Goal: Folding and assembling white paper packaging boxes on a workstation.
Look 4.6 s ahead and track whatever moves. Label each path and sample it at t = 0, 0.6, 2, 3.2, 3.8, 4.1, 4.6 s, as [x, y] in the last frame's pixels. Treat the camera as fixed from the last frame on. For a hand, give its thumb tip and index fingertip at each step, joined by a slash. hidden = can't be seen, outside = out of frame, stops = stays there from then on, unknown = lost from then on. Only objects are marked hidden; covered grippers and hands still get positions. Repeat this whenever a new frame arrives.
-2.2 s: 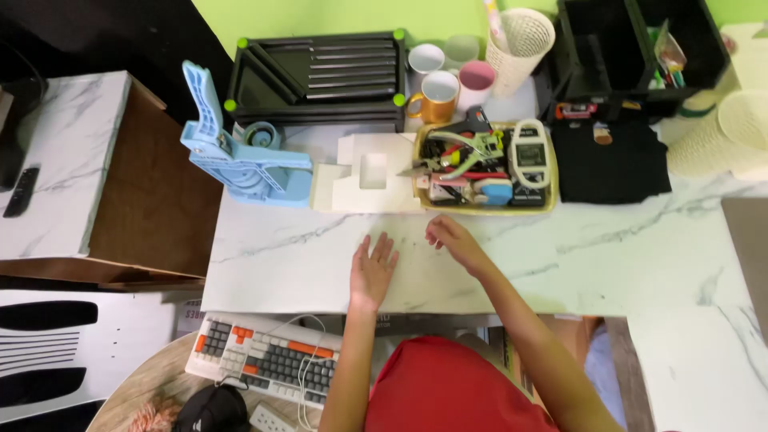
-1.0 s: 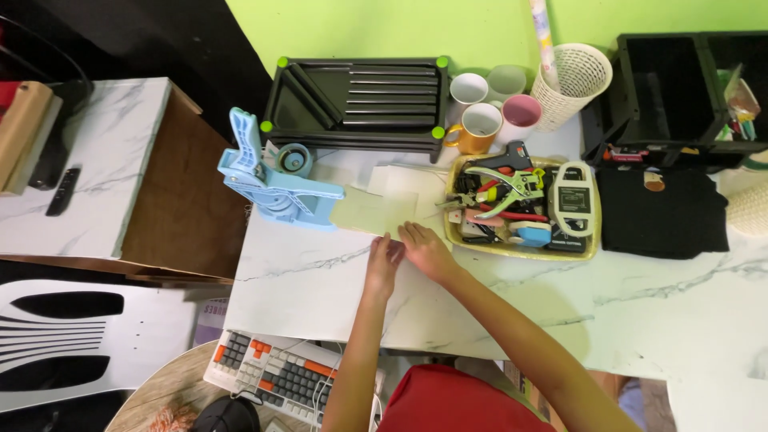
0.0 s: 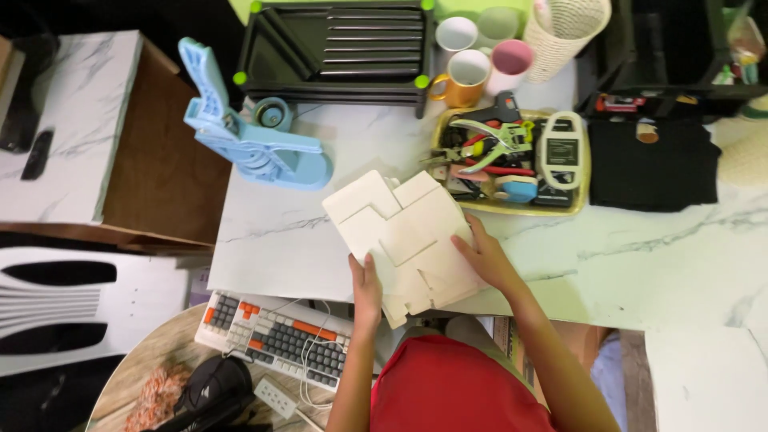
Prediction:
stack of flat white box blanks: [406, 244] [543, 262] [732, 303] stops
white paper window box: hidden hidden [685, 259] [704, 266] [711, 276] [717, 279] [729, 274]
left hand: [368, 256]/[359, 245] [505, 272]/[478, 239] [631, 278]/[645, 230] [642, 256]/[659, 225] [656, 278]/[667, 242] [660, 276]/[664, 246] [652, 282]/[660, 262]
right hand: [455, 239]/[463, 213] [573, 282]/[597, 257] [660, 310]/[722, 291] outside [742, 323]/outside [751, 336]/outside [719, 354]/[756, 329]

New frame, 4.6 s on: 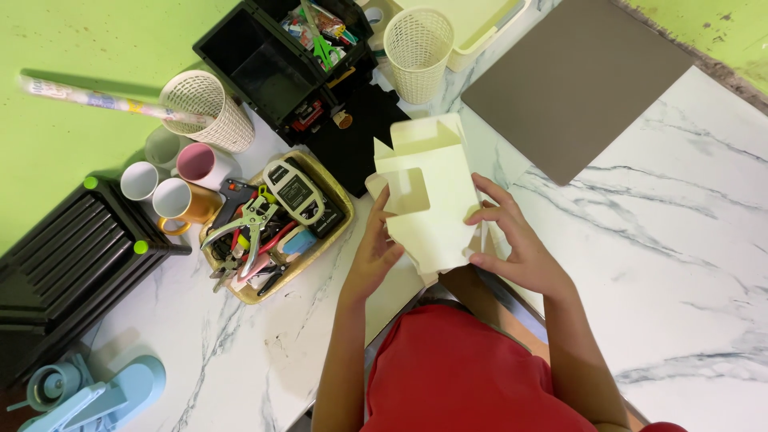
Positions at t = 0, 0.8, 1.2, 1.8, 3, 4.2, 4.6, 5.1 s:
white paper window box: [430, 198] [443, 205] [447, 210] [458, 219] [440, 207] [446, 200] [450, 205] [449, 211]
left hand: [403, 244]/[403, 218] [428, 231]/[423, 215] [417, 217]/[414, 203] [433, 226]/[422, 218] [418, 206]/[401, 178] [417, 215]/[409, 199] [404, 232]/[420, 198] [432, 229]/[419, 197]
right hand: [469, 258]/[467, 223] [458, 235]/[458, 205] [487, 237]/[483, 196] [481, 212]/[480, 192] [458, 210]/[460, 185] [490, 191]/[476, 182] [484, 215]/[465, 196] [480, 201]/[473, 190]

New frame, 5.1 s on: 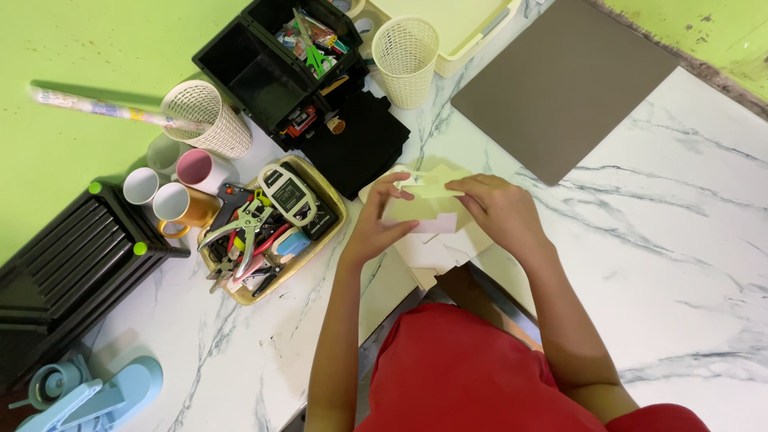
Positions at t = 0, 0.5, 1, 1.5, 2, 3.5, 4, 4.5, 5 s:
white paper window box: [430, 209] [432, 216] [413, 233] [371, 249] [371, 257] [376, 267] [371, 271] stops
left hand: [415, 227]/[401, 196] [431, 212]/[416, 168] [417, 223]/[411, 190] [362, 241]/[355, 221] [370, 249]/[354, 228] [363, 258]/[359, 252] [384, 296]/[363, 252] [398, 320]/[381, 270] [375, 291]/[364, 270]
right hand: [458, 198]/[451, 187] [470, 229]/[450, 189] [436, 241]/[429, 216] [380, 247]/[380, 229] [367, 267]/[368, 245] [371, 274]/[378, 244] [376, 291]/[367, 264] [383, 271]/[385, 257] [380, 271]/[372, 253]

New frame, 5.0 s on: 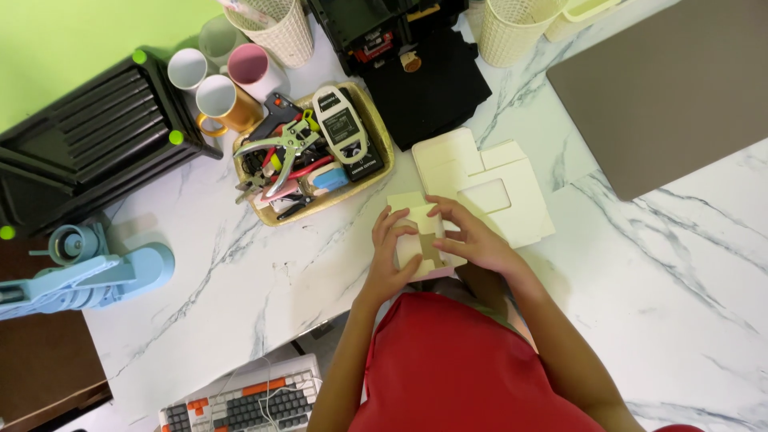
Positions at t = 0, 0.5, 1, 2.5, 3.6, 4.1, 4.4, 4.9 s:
white paper window box: [420, 236] [423, 237] [422, 237] [434, 233] [436, 202] [438, 200] [441, 198] [439, 188]
left hand: [419, 258]/[414, 234] [431, 265]/[420, 231] [439, 264]/[422, 217] [451, 259]/[431, 212] [437, 214]/[390, 174] [430, 212]/[397, 166] [442, 214]/[403, 166] [436, 223]/[401, 170]
right hand: [436, 242]/[431, 220] [444, 236]/[438, 225] [428, 243]/[427, 222] [435, 241]/[443, 201] [440, 210]/[455, 172] [445, 210]/[458, 169] [455, 200]/[458, 171] [446, 201]/[459, 167]

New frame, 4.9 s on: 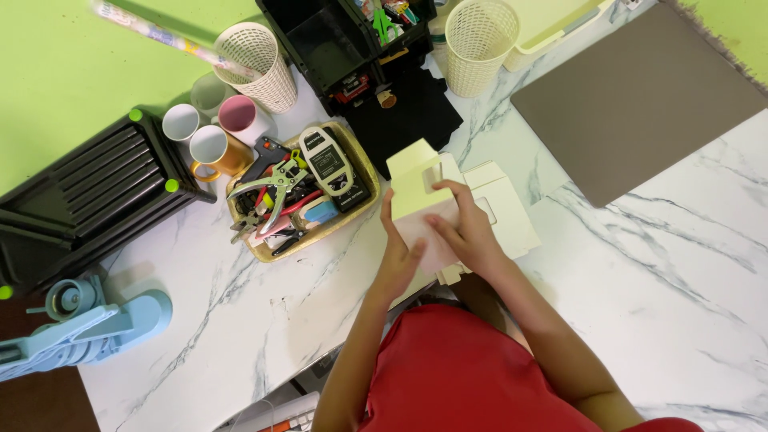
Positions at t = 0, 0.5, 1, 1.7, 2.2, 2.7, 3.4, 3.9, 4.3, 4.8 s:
white paper window box: [424, 206] [400, 216] [315, 272] [232, 294] [216, 287] [222, 282] [237, 284] [234, 279] [211, 283] [221, 299]
left hand: [423, 238]/[388, 192] [384, 230]/[366, 210] [298, 290]/[270, 274] [228, 346]/[215, 342] [227, 325]/[166, 307] [235, 309]/[169, 304] [215, 304]/[197, 291] [202, 305]/[184, 288] [190, 319]/[163, 306] [342, 266]/[337, 240]
right hand: [431, 218]/[440, 186] [397, 294]/[380, 279] [340, 276]/[326, 225] [241, 268]/[237, 248] [241, 281]/[221, 262] [254, 275]/[232, 254] [241, 263]/[212, 254] [236, 267]/[218, 244] [241, 267]/[220, 239] [347, 259]/[335, 229]

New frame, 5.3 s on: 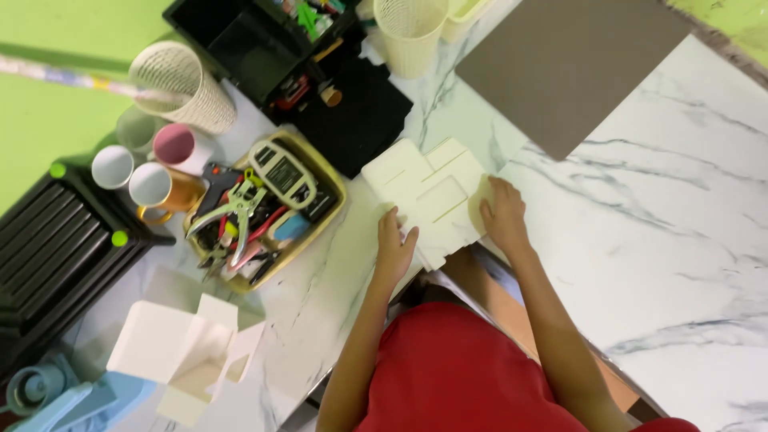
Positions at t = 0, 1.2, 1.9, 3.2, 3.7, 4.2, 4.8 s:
white paper window box: [434, 198] [437, 195] [483, 211] [443, 224] [435, 221] [430, 222] [428, 222]
left hand: [415, 230]/[396, 207] [409, 201]/[393, 178] [507, 287]/[461, 191] [451, 276]/[418, 204] [435, 272]/[417, 202] [439, 275]/[415, 208] [441, 249]/[425, 219]
right hand: [484, 203]/[491, 177] [480, 235]/[471, 189] [519, 195]/[513, 199] [484, 221]/[456, 199] [471, 248]/[465, 246] [462, 261]/[458, 246] [460, 253]/[453, 248]

